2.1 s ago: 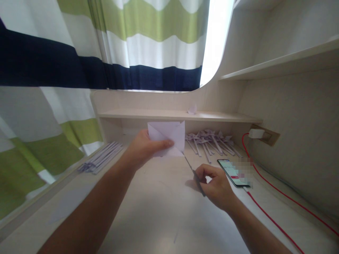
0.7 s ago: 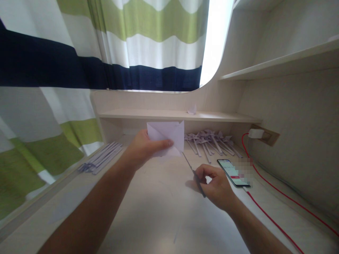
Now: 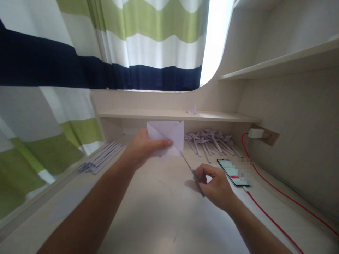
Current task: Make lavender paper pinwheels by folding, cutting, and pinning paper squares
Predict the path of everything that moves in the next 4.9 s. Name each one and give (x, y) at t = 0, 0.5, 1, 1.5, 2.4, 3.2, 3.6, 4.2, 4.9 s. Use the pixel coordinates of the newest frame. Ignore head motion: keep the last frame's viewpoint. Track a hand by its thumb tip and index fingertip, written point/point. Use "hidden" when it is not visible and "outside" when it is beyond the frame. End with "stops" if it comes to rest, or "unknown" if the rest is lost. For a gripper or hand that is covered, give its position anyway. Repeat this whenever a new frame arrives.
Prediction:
lavender paper square with diagonal cuts: (166, 137) (166, 137) (166, 137) (166, 137) (166, 136) (166, 136) (165, 136) (166, 137) (172, 162)
black-handled scissors: (194, 174) (194, 174) (194, 173) (194, 174) (194, 174) (194, 173) (194, 173) (194, 173) (197, 165)
left hand: (174, 143)/(170, 140) (174, 143)/(170, 139) (174, 143)/(170, 138) (174, 142)/(170, 139) (174, 142)/(170, 138) (173, 143)/(168, 142) (173, 143)/(170, 140) (173, 143)/(170, 140) (177, 161)/(174, 165)
right hand: (185, 183)/(200, 185) (185, 183)/(200, 185) (186, 183)/(200, 185) (185, 183)/(200, 185) (185, 183)/(199, 184) (186, 182)/(200, 184) (186, 183)/(201, 185) (185, 182)/(202, 184) (184, 172)/(187, 171)

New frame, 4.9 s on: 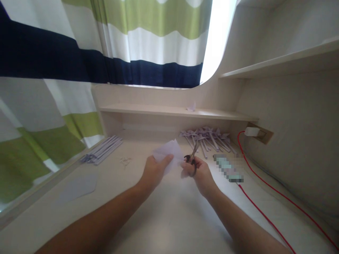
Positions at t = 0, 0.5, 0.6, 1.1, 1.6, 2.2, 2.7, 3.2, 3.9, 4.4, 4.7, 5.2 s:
lavender paper square with diagonal cuts: (169, 155) (170, 165) (169, 168) (165, 169) (157, 168) (158, 165) (160, 168) (161, 168) stops
black-handled scissors: (192, 158) (189, 163) (187, 165) (181, 168) (181, 183) (175, 193) stops
left hand: (174, 154)/(172, 158) (166, 159)/(169, 159) (165, 163)/(167, 165) (164, 174)/(163, 173) (158, 170)/(158, 170) (162, 169)/(162, 167) (162, 174)/(162, 172) (163, 170)/(161, 174) (163, 174)/(164, 171) (164, 174)/(164, 174) (163, 173)/(164, 171) (163, 173)/(164, 171)
right hand: (180, 164)/(183, 164) (181, 171)/(188, 167) (180, 174)/(187, 169) (176, 176)/(182, 175) (184, 193)/(187, 186) (175, 180)/(172, 175) (172, 182)/(170, 183) stops

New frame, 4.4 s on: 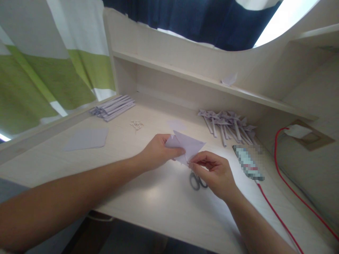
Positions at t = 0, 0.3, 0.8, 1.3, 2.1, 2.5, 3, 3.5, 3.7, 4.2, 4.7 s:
lavender paper square with diagonal cuts: (185, 147) (183, 146) (183, 146) (184, 146) (184, 146) (184, 147) (184, 147) (184, 147) (183, 147) (181, 147) (175, 138)
left hand: (184, 151)/(184, 150) (183, 149)/(184, 147) (183, 149)/(184, 147) (184, 151)/(184, 149) (185, 151)/(185, 150) (184, 151)/(184, 150) (185, 151)/(185, 150) (185, 151)/(185, 149) (185, 151)/(185, 149) (184, 150)/(184, 147) (179, 141)/(176, 139)
right hand: (191, 164)/(192, 164) (191, 163)/(190, 162) (191, 164)/(190, 162) (191, 164)/(190, 163) (192, 163)/(191, 163) (191, 164)/(191, 163) (192, 164)/(192, 163) (192, 163)/(193, 162) (192, 163)/(196, 162) (193, 160)/(198, 161) (199, 179)/(206, 180)

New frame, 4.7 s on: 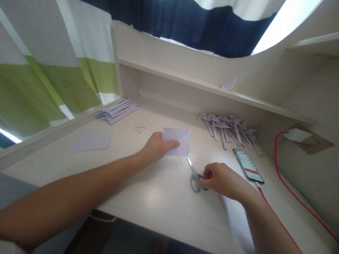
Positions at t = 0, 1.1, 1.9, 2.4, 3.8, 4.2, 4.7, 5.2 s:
lavender paper square with diagonal cuts: (176, 141) (169, 131) (169, 132) (169, 132) (189, 153) (183, 157) (179, 146) (182, 147)
black-handled scissors: (194, 176) (201, 157) (197, 163) (197, 163) (212, 152) (203, 156) (196, 171) (192, 174)
left hand: (180, 143)/(177, 142) (173, 131)/(172, 127) (175, 132)/(173, 129) (174, 132)/(173, 128) (180, 138)/(182, 140) (185, 161)/(183, 161) (181, 147)/(179, 148) (186, 150)/(183, 151)
right hand: (200, 181)/(206, 183) (192, 167)/(199, 167) (189, 172)/(199, 173) (189, 172)/(202, 175) (198, 161)/(202, 165) (191, 164)/(197, 167) (198, 174)/(203, 175) (193, 168)/(188, 166)

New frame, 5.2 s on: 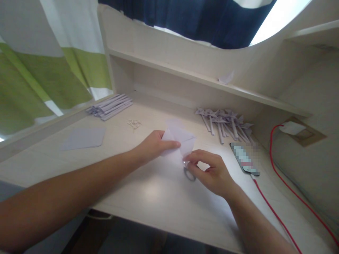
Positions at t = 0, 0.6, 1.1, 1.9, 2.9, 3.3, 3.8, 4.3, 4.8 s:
lavender paper square with diagonal cuts: (179, 142) (179, 144) (179, 144) (179, 145) (175, 138) (172, 134) (171, 134) (170, 132) (167, 129)
black-handled scissors: (189, 171) (189, 171) (189, 171) (189, 171) (189, 171) (188, 166) (186, 164) (189, 161) (194, 150)
left hand: (183, 145)/(179, 147) (184, 149)/(182, 146) (182, 148)/(181, 142) (183, 148)/(181, 145) (180, 140)/(178, 137) (177, 135)/(175, 132) (176, 134)/(174, 132) (175, 132)/(174, 131) (173, 128)/(172, 126)
right hand: (190, 164)/(185, 162) (189, 159)/(188, 158) (189, 160)/(189, 158) (191, 160)/(193, 159) (192, 158)/(196, 159) (196, 169)/(196, 172) (190, 170)/(196, 172) (194, 166)/(194, 166) (188, 158)/(194, 159)

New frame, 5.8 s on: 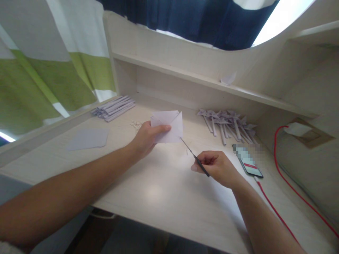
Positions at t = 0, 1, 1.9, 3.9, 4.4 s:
lavender paper square with diagonal cuts: (167, 127) (166, 125) (128, 140) (110, 137) (173, 110)
black-handled scissors: (196, 158) (197, 158) hidden hidden (204, 163)
small white pin: hidden hidden hidden (152, 128) (209, 100)
left hand: (173, 127)/(172, 123) (172, 125)/(170, 122) (129, 140)/(130, 142) (112, 138)/(111, 140) (174, 113)/(174, 114)
right hand: (190, 169)/(195, 169) (193, 168)/(200, 166) (154, 132)/(156, 134) (148, 125)/(150, 125) (213, 100)/(206, 94)

